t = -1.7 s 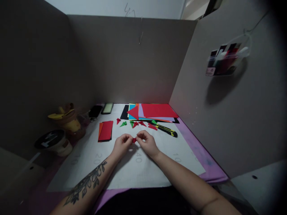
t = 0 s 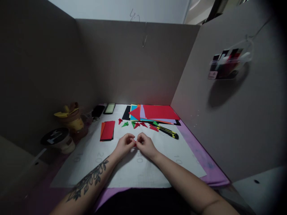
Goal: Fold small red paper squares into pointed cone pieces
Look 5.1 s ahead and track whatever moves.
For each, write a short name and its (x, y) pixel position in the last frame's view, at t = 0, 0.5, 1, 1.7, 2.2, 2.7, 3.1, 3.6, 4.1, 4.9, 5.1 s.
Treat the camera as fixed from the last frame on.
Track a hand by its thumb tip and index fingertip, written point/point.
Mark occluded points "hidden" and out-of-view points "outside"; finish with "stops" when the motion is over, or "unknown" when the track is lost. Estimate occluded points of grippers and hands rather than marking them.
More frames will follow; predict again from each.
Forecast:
small folded red paper cone: (135, 143) (134, 141) (135, 142) (136, 139) (136, 144) (136, 139) (140, 130) (139, 130) hidden hidden hidden
left hand: (136, 142)/(135, 138) (132, 139)/(133, 137) (134, 141)/(135, 136) (133, 137)/(132, 132) (133, 138)/(130, 133) (137, 143)/(136, 138) (128, 138)/(128, 136) (101, 128)/(101, 126) (114, 135)/(113, 129) (110, 133)/(109, 128) (105, 131)/(106, 128)
right hand: (137, 142)/(138, 142) (137, 141)/(139, 140) (137, 141)/(136, 139) (138, 138)/(140, 136) (137, 141)/(138, 139) (138, 139)/(141, 136) (143, 128)/(145, 127) (143, 129)/(141, 127) (140, 131)/(137, 132) stops

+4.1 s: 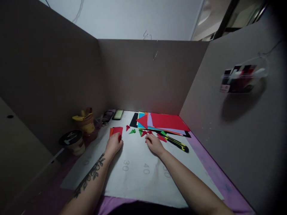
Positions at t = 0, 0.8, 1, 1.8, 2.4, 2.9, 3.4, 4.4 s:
red paper rectangle: (117, 131) (118, 134) (117, 136) (144, 136) (143, 138) (143, 138) (142, 138) (133, 145)
left hand: (122, 141)/(122, 135) (119, 138)/(117, 133) (114, 136)/(115, 133) (128, 140)/(127, 138) (115, 136)/(115, 137) (110, 131)/(110, 130) (119, 137)/(117, 134) (134, 145)/(135, 136)
right hand: (147, 139)/(145, 140) (147, 140)/(144, 140) (147, 140)/(145, 140) (144, 138)/(144, 138) (142, 141)/(143, 140) (142, 141)/(143, 141) (141, 141)/(142, 141) (138, 152)/(141, 154)

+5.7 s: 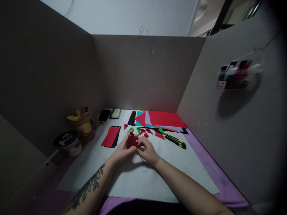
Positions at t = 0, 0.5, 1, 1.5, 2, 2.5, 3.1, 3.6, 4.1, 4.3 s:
red paper rectangle: (133, 141) (140, 142) (142, 143) (135, 141) (138, 138) (138, 139) (140, 139) stops
red paper rectangle: hidden (128, 143) (113, 136) (111, 138) stops
left hand: (136, 147)/(134, 130) (132, 138)/(133, 134) (116, 132)/(111, 122) (137, 139)/(137, 135) (139, 141)/(140, 136) (142, 143)/(140, 137) (138, 139)/(135, 140) (137, 140)/(133, 141) (137, 140)/(134, 138) (138, 140)/(134, 138)
right hand: (134, 150)/(139, 148) (141, 141)/(140, 136) (143, 139)/(143, 135) (143, 146)/(136, 141) (141, 140)/(143, 141) (142, 139)/(145, 141) (144, 137)/(146, 140) stops

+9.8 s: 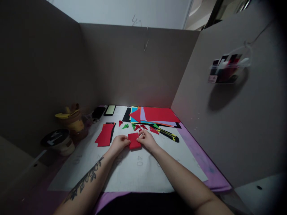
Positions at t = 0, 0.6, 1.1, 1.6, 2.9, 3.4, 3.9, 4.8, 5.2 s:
left hand: (132, 142)/(130, 140) (128, 144)/(129, 139) (132, 141)/(133, 144) (134, 141)/(132, 147) (133, 148)/(134, 146) (129, 149)/(133, 148) (129, 149)/(134, 145) (130, 141)/(130, 139) (130, 144)/(131, 141)
right hand: (137, 139)/(140, 135) (137, 143)/(135, 138) (137, 142)/(134, 142) (135, 146)/(134, 148) (139, 154)/(145, 155) (132, 159)/(133, 155) (131, 160)/(134, 156) (140, 145)/(142, 148) (139, 139)/(135, 135)

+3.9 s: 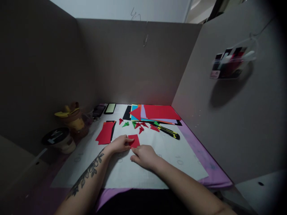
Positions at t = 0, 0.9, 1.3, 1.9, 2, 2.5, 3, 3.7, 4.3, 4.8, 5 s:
red paper rectangle: (134, 141) (134, 142) (135, 142) (137, 140) (137, 140) (137, 137) (136, 136) (135, 134) (136, 134) (136, 137) (135, 138)
left hand: (130, 147)/(134, 143) (131, 139)/(131, 137) (131, 142)/(131, 139) (134, 137)/(132, 131) (134, 136)/(132, 136) (133, 135)/(133, 133) (134, 135)/(135, 133) (133, 135)/(135, 134) (134, 135)/(135, 134) (133, 135)/(134, 136) (134, 136)/(135, 138)
right hand: (131, 158)/(135, 154) (140, 143)/(143, 145) (139, 137)/(136, 133) (139, 136)/(140, 136) (139, 136)/(141, 137) (140, 134)/(141, 133) (139, 135)/(138, 132) (140, 134)/(138, 133) (140, 134)/(140, 135) (139, 136)/(138, 136) (138, 137)/(136, 139)

